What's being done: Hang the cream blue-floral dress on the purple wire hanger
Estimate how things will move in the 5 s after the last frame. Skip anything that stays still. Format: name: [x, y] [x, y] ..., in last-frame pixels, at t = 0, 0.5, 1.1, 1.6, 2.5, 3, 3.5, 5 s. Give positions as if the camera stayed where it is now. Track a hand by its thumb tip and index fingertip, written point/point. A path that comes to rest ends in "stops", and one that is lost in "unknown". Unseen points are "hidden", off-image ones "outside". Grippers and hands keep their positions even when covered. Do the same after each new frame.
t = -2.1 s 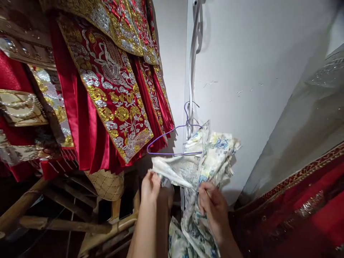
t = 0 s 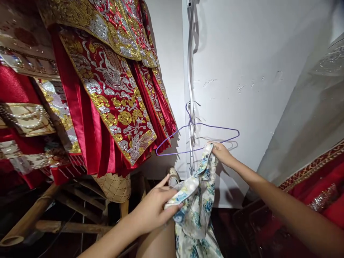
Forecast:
cream blue-floral dress: [196, 211] [195, 203] [196, 200] [204, 187] [212, 224] [163, 226] [193, 185] [195, 190]
purple wire hanger: [196, 136] [196, 136] [198, 139] [198, 132] [161, 150] [171, 173] [191, 131] [197, 138]
left hand: [180, 203]/[175, 208] [156, 167]/[155, 169] [164, 136]/[171, 135] [162, 135]/[160, 135] [162, 129]/[159, 146] [193, 143]/[192, 140] [177, 178]/[174, 172] [189, 212]/[180, 196]
right hand: [208, 148]/[208, 151] [222, 151]/[227, 157] [233, 153]/[234, 133] unknown

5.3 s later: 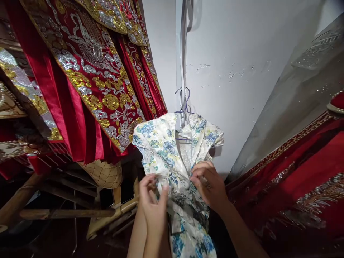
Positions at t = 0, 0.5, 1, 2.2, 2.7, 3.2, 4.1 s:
cream blue-floral dress: [180, 176] [180, 165] [191, 174] [191, 190] [194, 212] [186, 184] [187, 184]
purple wire hanger: [184, 125] [184, 125] [184, 125] [184, 125] [184, 125] [184, 125] [198, 124]
left hand: [166, 182]/[154, 174] [191, 193]/[191, 200] [186, 131]/[190, 127] [160, 164]/[160, 163] [197, 177]/[198, 168] unknown
right hand: [194, 176]/[194, 181] [191, 118]/[192, 123] [194, 124]/[194, 126] [217, 177]/[215, 182] [205, 163]/[191, 181] [201, 134]/[199, 135] [204, 143]/[201, 144]

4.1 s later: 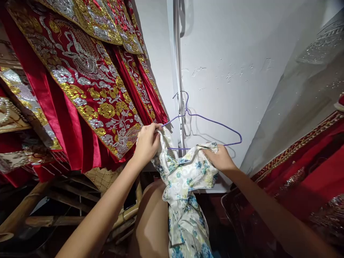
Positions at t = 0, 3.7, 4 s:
cream blue-floral dress: [185, 193] [180, 178] [181, 180]
purple wire hanger: [192, 130] [175, 131] [175, 131]
left hand: [158, 135]/[163, 132] [177, 209]/[179, 202] [166, 196]/[163, 188]
right hand: [203, 149]/[200, 149] [186, 188]/[187, 198] [199, 193]/[197, 202]

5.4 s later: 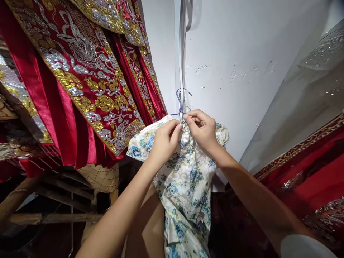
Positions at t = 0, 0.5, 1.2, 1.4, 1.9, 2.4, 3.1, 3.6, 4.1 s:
cream blue-floral dress: [185, 179] [184, 180] [174, 178] [182, 182] [188, 198] [184, 215] [177, 185] [181, 191] [181, 193]
purple wire hanger: [181, 123] [181, 123] [181, 123] [181, 123] [181, 123] [181, 123] [181, 123] [194, 130] [193, 131]
left hand: [182, 124]/[182, 132] [180, 125]/[173, 134] unknown
right hand: [185, 118]/[185, 121] [183, 117]/[181, 120] [177, 157]/[179, 159] [175, 167]/[178, 167] [218, 170]/[209, 169] [191, 169]/[181, 184] [195, 135]/[200, 142] [205, 145]/[208, 151] [203, 148]/[206, 156]

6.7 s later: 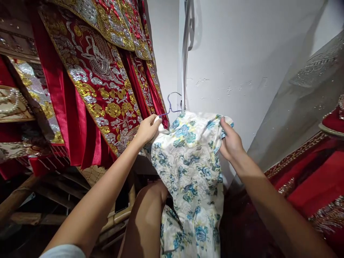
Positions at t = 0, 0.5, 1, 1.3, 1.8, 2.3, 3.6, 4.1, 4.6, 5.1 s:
cream blue-floral dress: [189, 179] [144, 206] [185, 166] [182, 183] [178, 182] [177, 185] [186, 186] [180, 186] [184, 205] [181, 226]
purple wire hanger: [175, 120] [135, 171] [194, 118] [183, 136] stops
left hand: [161, 119]/[159, 125] [148, 121]/[160, 138] [148, 155]/[164, 153] [168, 181]/[163, 173] [170, 200]/[165, 184] [160, 194]/[149, 187] [185, 127]/[185, 132] [137, 135]/[140, 136] unknown
right hand: [220, 117]/[207, 118] [183, 155]/[180, 147] [231, 129]/[227, 132] [224, 139]/[219, 142] [179, 191]/[182, 195] [192, 193]/[190, 197] [186, 139]/[184, 143] [180, 171]/[184, 178] [202, 190]/[205, 204] [184, 196]/[182, 191]

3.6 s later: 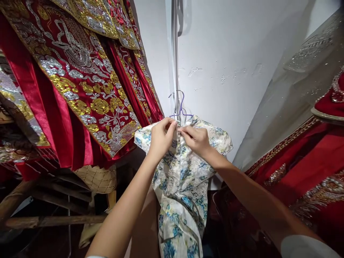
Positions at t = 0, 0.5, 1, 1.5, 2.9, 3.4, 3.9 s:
cream blue-floral dress: [182, 179] [176, 179] [181, 197] [178, 217] [182, 185] [186, 177] [191, 173]
left hand: [178, 121]/[179, 126] [130, 132]/[133, 132] unknown
right hand: [180, 132]/[179, 137] [175, 165]/[180, 171] [198, 182]/[201, 194] [180, 189]/[178, 184] [209, 146]/[213, 128] unknown

